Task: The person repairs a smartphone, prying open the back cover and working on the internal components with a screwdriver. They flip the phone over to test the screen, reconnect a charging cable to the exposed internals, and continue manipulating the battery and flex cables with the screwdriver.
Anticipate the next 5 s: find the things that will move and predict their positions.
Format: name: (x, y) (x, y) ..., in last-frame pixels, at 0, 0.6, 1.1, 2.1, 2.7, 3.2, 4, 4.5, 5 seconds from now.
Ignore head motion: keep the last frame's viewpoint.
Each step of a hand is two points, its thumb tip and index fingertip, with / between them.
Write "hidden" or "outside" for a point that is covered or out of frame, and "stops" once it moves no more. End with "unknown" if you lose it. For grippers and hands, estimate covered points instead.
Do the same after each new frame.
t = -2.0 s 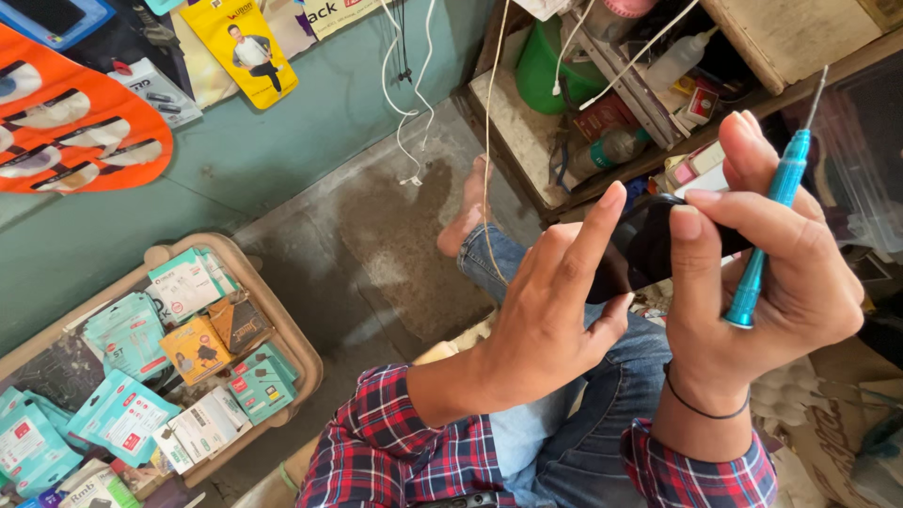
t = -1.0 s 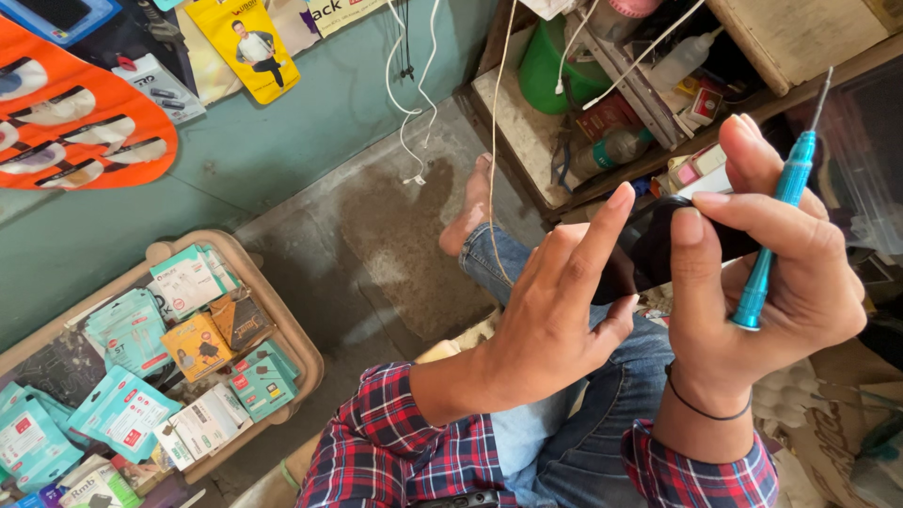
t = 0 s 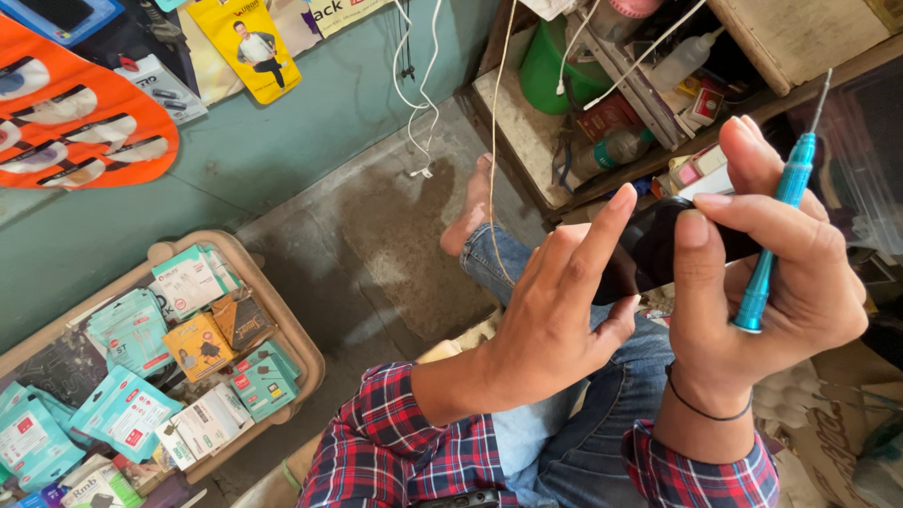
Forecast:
black smartphone with open back: (649, 250) (647, 248) (644, 252) (641, 254) (642, 256) (574, 192) (509, 187) (513, 190) (521, 195)
teal precision screwdriver: (785, 212) (781, 213) (777, 212) (758, 201) (760, 201) (842, 298) (673, 343) (641, 348) (632, 360)
left hand: (632, 306)/(610, 204) (633, 301)/(609, 205) (633, 298)/(610, 209) (627, 296)/(609, 213) (628, 298)/(610, 215) (599, 282)/(537, 118) (448, 247)/(578, 99) (448, 253)/(583, 112) (457, 260)/(595, 117)
right hand: (688, 202)/(722, 194) (684, 204)/(726, 192) (676, 212)/(716, 200) (662, 223)/(703, 198) (666, 221)/(706, 195) (805, 299)/(812, 244) (605, 364)/(631, 319) (549, 301)/(593, 342) (563, 316)/(595, 345)

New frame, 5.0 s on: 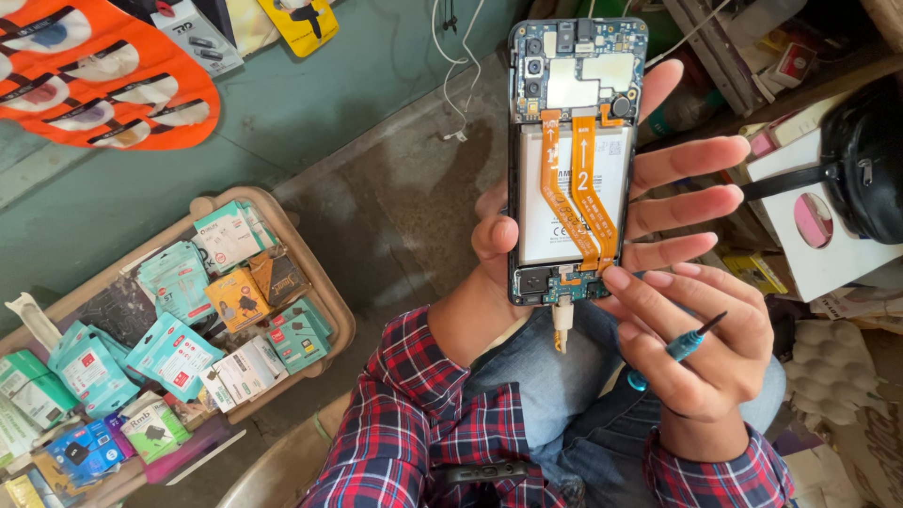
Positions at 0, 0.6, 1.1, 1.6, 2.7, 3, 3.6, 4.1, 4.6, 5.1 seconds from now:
black smartphone with open back: (573, 164) (578, 164) (578, 160) (590, 167) (605, 177) (609, 181) (611, 183) (614, 187) stops
teal precision screwdriver: (680, 349) (685, 347) (711, 375) (700, 384) (719, 395) (709, 387) (722, 382) (744, 396) (728, 378) (734, 368)
left hand: (499, 232)/(666, 75) (501, 230)/(666, 80) (506, 226)/(668, 64) (526, 235)/(673, 74) (548, 237)/(687, 88) (557, 242)/(690, 92) (554, 240)/(691, 96) (560, 247)/(692, 101) (559, 254)/(689, 103) (570, 259)/(698, 108)
right hand: (607, 296)/(640, 329) (610, 293)/(641, 325) (659, 465)/(661, 365) (620, 459)/(631, 363) (622, 434)/(637, 355) (617, 430)/(635, 348) (617, 412)/(649, 342) (648, 414)/(699, 347) (632, 385)/(663, 328) (644, 387)/(680, 323)

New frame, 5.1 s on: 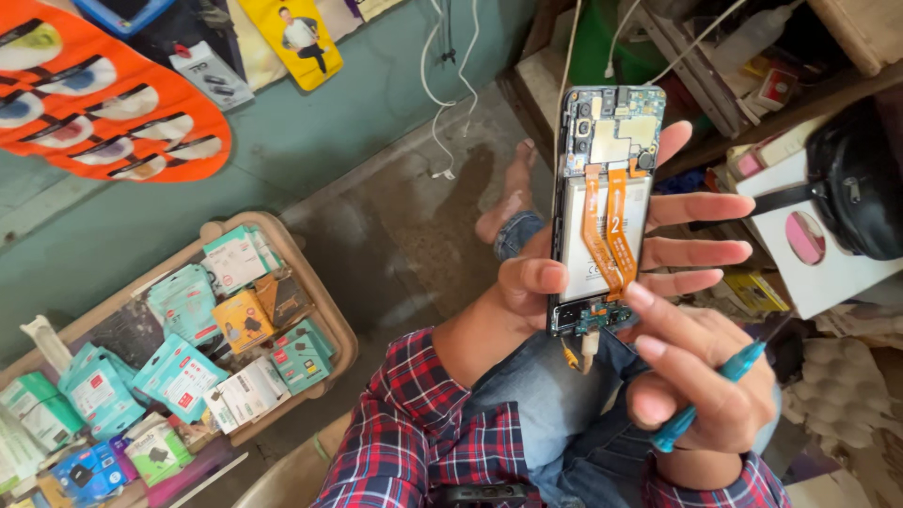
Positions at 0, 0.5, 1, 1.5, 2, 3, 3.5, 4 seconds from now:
black smartphone with open back: (602, 212) (611, 221) stops
teal precision screwdriver: (721, 382) (796, 354) (745, 264) (719, 266) (712, 270) (708, 279) (691, 278) (689, 285)
left hand: (555, 276)/(678, 131) (563, 292)/(677, 146) (547, 292)/(655, 162) (547, 258)/(632, 196) (545, 228)/(639, 201) (554, 237)/(645, 182) (538, 235)/(641, 169) (538, 236)/(637, 161)
right hand: (633, 402)/(668, 338) (670, 292)/(704, 289) (640, 222)/(684, 200) (644, 219)/(658, 191) (650, 215)/(657, 193) (634, 226)/(641, 200) (622, 228)/(611, 203) (614, 232)/(607, 205)

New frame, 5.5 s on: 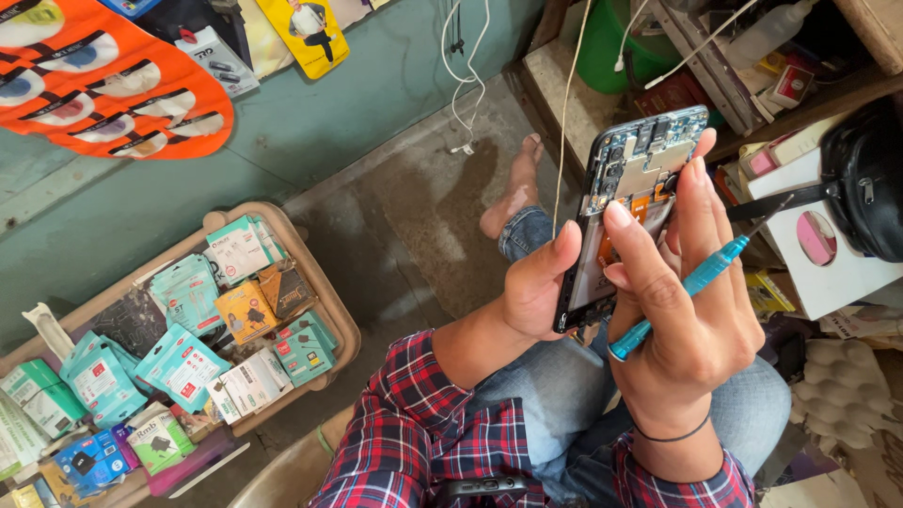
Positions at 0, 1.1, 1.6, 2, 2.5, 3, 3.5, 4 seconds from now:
black smartphone with open back: (626, 216) (622, 216) (617, 214) (614, 208) (610, 201) (610, 200) (610, 202) (616, 207)
teal precision screwdriver: (696, 282) (693, 279) (698, 280) (828, 366) (741, 309) (724, 303) (772, 280) (744, 269)
left hand: (564, 232)/(662, 154) (555, 228)/(659, 156) (549, 212)/(652, 153) (543, 221)/(664, 137) (573, 229)/(637, 111) (557, 232)/(633, 111) (553, 231)/(635, 108) (545, 252)/(641, 112)
right hand: (620, 231)/(616, 214) (609, 232)/(614, 205) (633, 235)/(637, 206) (846, 419)/(741, 331) (635, 280)/(664, 249) (608, 287)/(651, 244) (626, 263)/(713, 236) (603, 264)/(693, 224)

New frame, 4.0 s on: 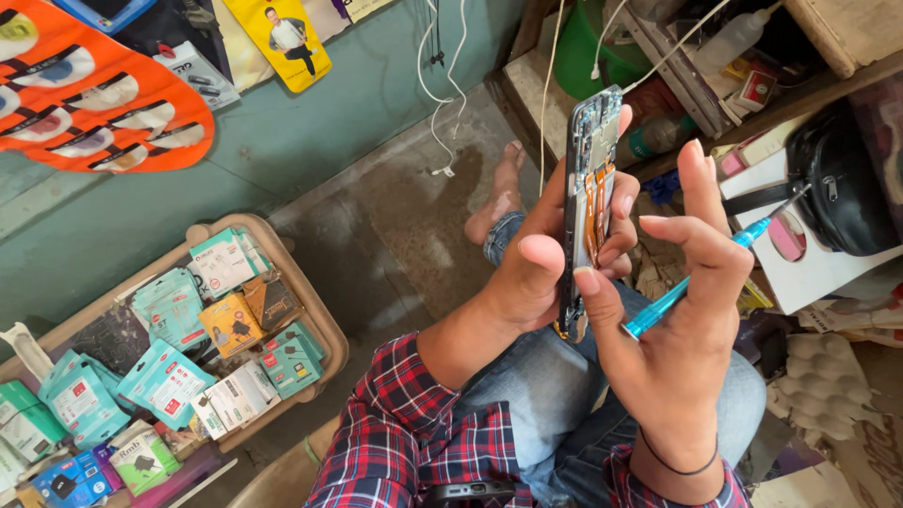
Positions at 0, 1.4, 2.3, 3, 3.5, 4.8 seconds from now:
black smartphone with open back: (590, 209) (598, 210) (578, 200) (587, 203) (594, 207) (652, 231)
teal precision screwdriver: (713, 265) (715, 259) (706, 256) (717, 254) (753, 264) (840, 271)
left hand: (520, 254)/(613, 117) (540, 273)/(618, 121) (506, 252)/(602, 109) (517, 268)/(610, 112) (556, 282)/(604, 120) (599, 341)/(640, 172)
right hand: (581, 265)/(663, 223) (584, 262)/(664, 225) (565, 292)/(658, 211) (573, 278)/(673, 212) (581, 270)/(710, 228) (662, 247)/(829, 216)

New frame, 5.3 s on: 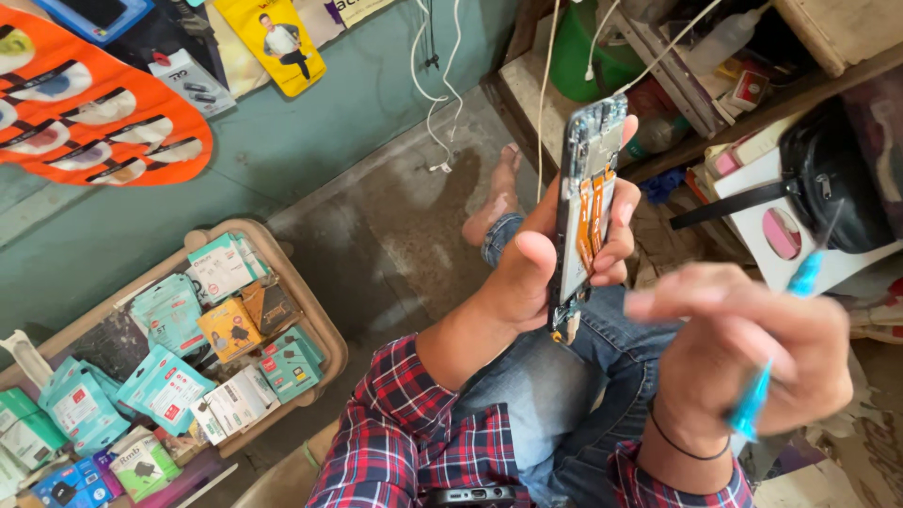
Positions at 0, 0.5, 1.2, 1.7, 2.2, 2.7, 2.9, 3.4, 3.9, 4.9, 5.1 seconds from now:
black smartphone with open back: (587, 210) (592, 221) (598, 227) (614, 194) (622, 191) (633, 198) (634, 199) (610, 195) (606, 198) (626, 189) (629, 189)
teal precision screwdriver: (783, 327) (669, 308) (666, 332) (736, 296) (763, 279) (776, 279) (774, 281) (829, 326) (812, 470) (807, 317) (827, 311)
left hand: (515, 249)/(616, 134) (508, 245)/(643, 156) (526, 259)/(642, 169) (626, 295)/(594, 132) (667, 280)/(577, 138) (674, 271)/(573, 133) (672, 268)/(571, 137) (658, 291)/(578, 137) (618, 300)/(583, 138) (673, 290)/(579, 142) (678, 286)/(578, 138)
right hand: (761, 333)/(725, 281) (634, 302)/(650, 261) (586, 334)/(616, 293) (673, 275)/(702, 264) (695, 244)/(734, 249) (670, 233)/(739, 244) (672, 235)/(738, 248) (705, 299)/(760, 303) outside (692, 277)/(759, 283) (694, 281)/(768, 280)

